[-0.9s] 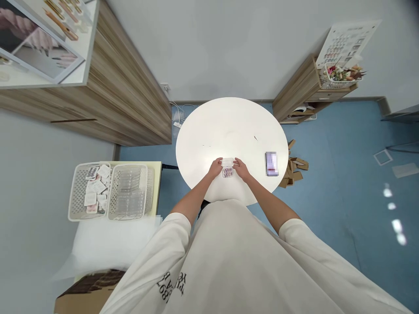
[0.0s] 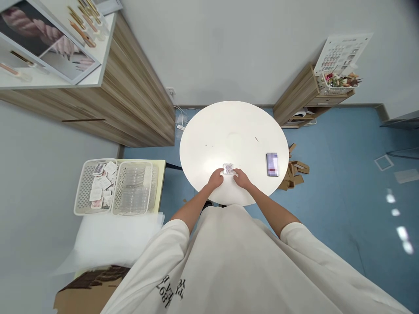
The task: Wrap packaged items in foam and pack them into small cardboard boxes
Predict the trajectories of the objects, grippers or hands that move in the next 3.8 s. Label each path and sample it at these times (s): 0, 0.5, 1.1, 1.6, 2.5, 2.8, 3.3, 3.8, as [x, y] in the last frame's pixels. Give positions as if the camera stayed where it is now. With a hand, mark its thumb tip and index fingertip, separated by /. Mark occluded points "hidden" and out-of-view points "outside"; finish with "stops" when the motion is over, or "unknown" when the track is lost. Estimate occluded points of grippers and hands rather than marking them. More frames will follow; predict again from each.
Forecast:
small clear plastic case of press-on nails: [228, 168] [228, 169] [216, 169] [209, 168] stops
left hand: [222, 177]/[225, 169] [223, 186]/[228, 175] [211, 186]/[216, 176] [202, 184]/[208, 174] [202, 185]/[207, 175] [203, 190]/[205, 179] [196, 217]/[193, 205] [148, 244]/[148, 234]
right hand: [235, 177]/[233, 169] [234, 185]/[230, 174] [220, 187]/[218, 175] [211, 186]/[210, 174] [222, 191]/[222, 182] [223, 190]/[221, 181] [217, 206]/[212, 200] [186, 222]/[181, 217]

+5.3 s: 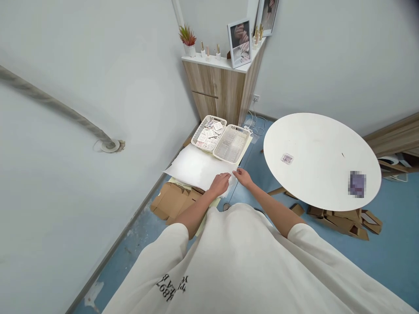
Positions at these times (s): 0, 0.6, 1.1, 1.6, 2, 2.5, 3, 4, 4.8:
white foam wrapping sheet: [225, 181] [254, 172] [283, 172] [293, 176] [288, 172] [291, 173] [304, 169] stops
left hand: [227, 181]/[233, 176] [257, 183]/[262, 177] [288, 178]/[290, 172] [298, 184]/[297, 178] [299, 186]/[298, 181] [300, 185]/[299, 181] [305, 182]/[305, 179] [302, 175]/[305, 173] [293, 160]/[298, 157]
right hand: [234, 172]/[235, 171] [275, 168]/[272, 166] [314, 168]/[311, 167] [324, 175]/[326, 172] [316, 182]/[310, 177] [318, 182]/[315, 175] [319, 181]/[318, 175] [320, 182]/[317, 177] [318, 183]/[316, 178]

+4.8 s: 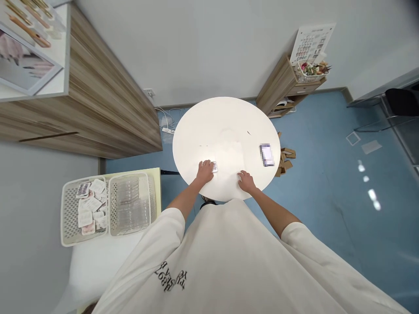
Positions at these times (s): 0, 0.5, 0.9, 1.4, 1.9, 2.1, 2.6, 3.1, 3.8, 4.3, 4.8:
small clear plastic case of press-on nails: [213, 167] [232, 165] [232, 163] [232, 162] [231, 161] [231, 161] hidden hidden hidden hidden hidden
left hand: [211, 172]/[214, 166] [230, 170]/[233, 164] [230, 168]/[232, 162] [231, 166]/[230, 162] [229, 172]/[233, 168] [229, 173]/[234, 169] [228, 168]/[232, 162] [231, 179]/[231, 172] [226, 169]/[227, 166] [225, 176]/[228, 167] [225, 178]/[230, 166]
right hand: [241, 181]/[238, 174] [243, 178]/[239, 175] [244, 179]/[240, 176] [243, 173]/[241, 172] [241, 161]/[239, 161] [240, 160]/[239, 161] [245, 163]/[240, 159] [239, 176]/[233, 174] [233, 167]/[230, 166] [231, 162]/[228, 160] [238, 166]/[241, 163]

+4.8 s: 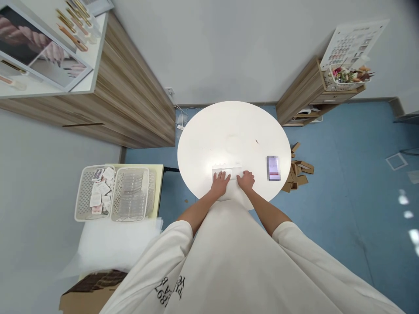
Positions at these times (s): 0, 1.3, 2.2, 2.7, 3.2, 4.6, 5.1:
white foam wrapping sheet: [227, 174] [222, 173] [226, 169] [226, 170] [226, 170] [209, 170] [199, 166]
right hand: [239, 176]/[243, 173] [227, 184]/[226, 174] [227, 191]/[224, 179] [237, 184]/[235, 177] unknown

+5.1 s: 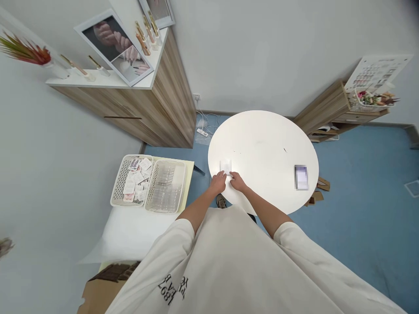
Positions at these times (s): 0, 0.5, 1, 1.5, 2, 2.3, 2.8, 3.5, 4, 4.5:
brown cardboard box blank: [100, 296] [100, 296] [100, 296] [100, 296] [126, 282] [133, 273] [135, 272] [123, 287] [151, 245] [238, 198]
left hand: [223, 183]/[227, 175] [228, 188]/[231, 180] [238, 225]/[238, 214] [220, 268]/[218, 253] outside outside outside outside outside [242, 260]/[240, 240]
right hand: [232, 181]/[229, 172] [249, 194]/[245, 187] [258, 221]/[252, 213] [241, 252]/[234, 244] [168, 304]/[160, 300] outside outside outside outside [252, 235]/[244, 221]

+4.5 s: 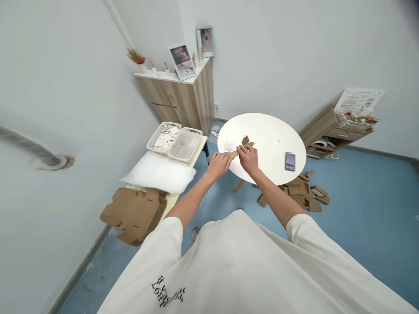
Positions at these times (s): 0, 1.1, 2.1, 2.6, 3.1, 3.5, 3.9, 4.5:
brown cardboard box blank: [235, 153] [258, 156] stops
left hand: [231, 161]/[232, 152] [256, 152]/[260, 150] [253, 157]/[253, 154] [257, 154]/[257, 152] [256, 153]/[259, 148] [257, 153]/[258, 150] [257, 153]/[257, 151] [246, 150]/[248, 144]
right hand: [240, 155]/[236, 146] [269, 154]/[264, 149] [263, 158]/[261, 158] [264, 152]/[262, 153] unknown

